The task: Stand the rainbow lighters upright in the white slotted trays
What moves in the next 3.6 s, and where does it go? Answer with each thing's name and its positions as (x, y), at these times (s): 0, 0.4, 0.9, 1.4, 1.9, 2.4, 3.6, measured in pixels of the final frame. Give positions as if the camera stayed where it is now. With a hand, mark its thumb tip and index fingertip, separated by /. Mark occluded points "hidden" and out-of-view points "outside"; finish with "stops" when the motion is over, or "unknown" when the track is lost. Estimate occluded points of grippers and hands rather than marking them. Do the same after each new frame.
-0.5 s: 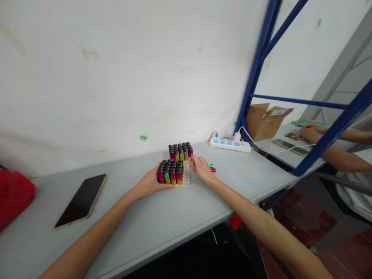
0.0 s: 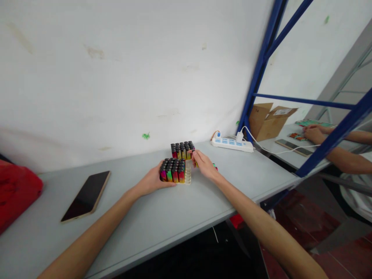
yellow gradient lighter: (195, 161) (190, 165) (188, 165) (188, 165) (188, 165) (188, 165) hidden
green and yellow gradient lighter: (214, 165) (214, 165) (214, 165) (206, 162) (202, 149) (197, 154) (185, 169)
right hand: (192, 152)/(188, 157) (187, 160)/(190, 162) (202, 153)/(200, 156) (208, 162)/(210, 162) (204, 145)/(205, 148) (192, 153)/(195, 161) (187, 164)/(192, 169)

